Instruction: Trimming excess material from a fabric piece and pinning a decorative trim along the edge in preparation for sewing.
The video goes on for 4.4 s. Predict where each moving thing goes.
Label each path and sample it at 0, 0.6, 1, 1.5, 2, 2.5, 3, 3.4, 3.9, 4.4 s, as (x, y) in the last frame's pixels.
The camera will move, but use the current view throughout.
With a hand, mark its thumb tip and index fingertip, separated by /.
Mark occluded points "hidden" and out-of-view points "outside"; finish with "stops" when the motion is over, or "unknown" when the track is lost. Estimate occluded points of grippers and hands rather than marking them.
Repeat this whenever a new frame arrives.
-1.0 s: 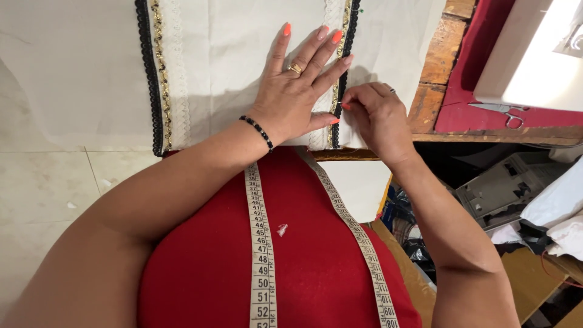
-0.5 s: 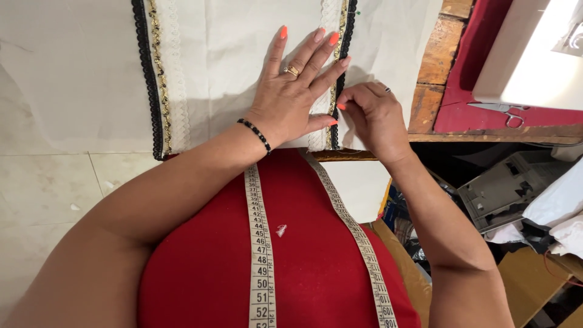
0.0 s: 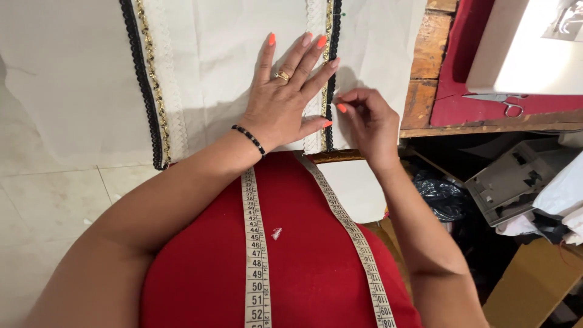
left hand: (330, 121)/(340, 59) (330, 122)/(340, 60) (331, 125)/(341, 62) (331, 123)/(343, 62) (333, 124)/(344, 67) (330, 134)/(342, 94) (331, 143)/(342, 94) (329, 141)/(343, 90) (325, 142)/(339, 94) (326, 141)/(337, 92)
right hand: (339, 106)/(345, 100) (335, 131)/(345, 107) (352, 151)/(339, 162) (324, 145)/(319, 157) (315, 152)/(320, 163) (316, 154)/(318, 163) (322, 151)/(322, 159) (355, 134)/(358, 130) outside outside

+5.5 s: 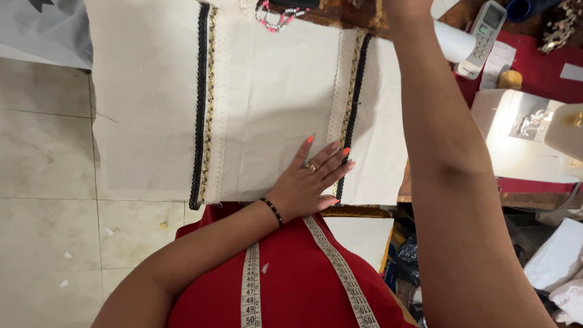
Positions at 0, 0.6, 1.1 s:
small sewing pin: hidden (378, 181) (365, 205)
right hand: outside/(398, 5) (383, 179)/(386, 181) (369, 206)/(370, 205)

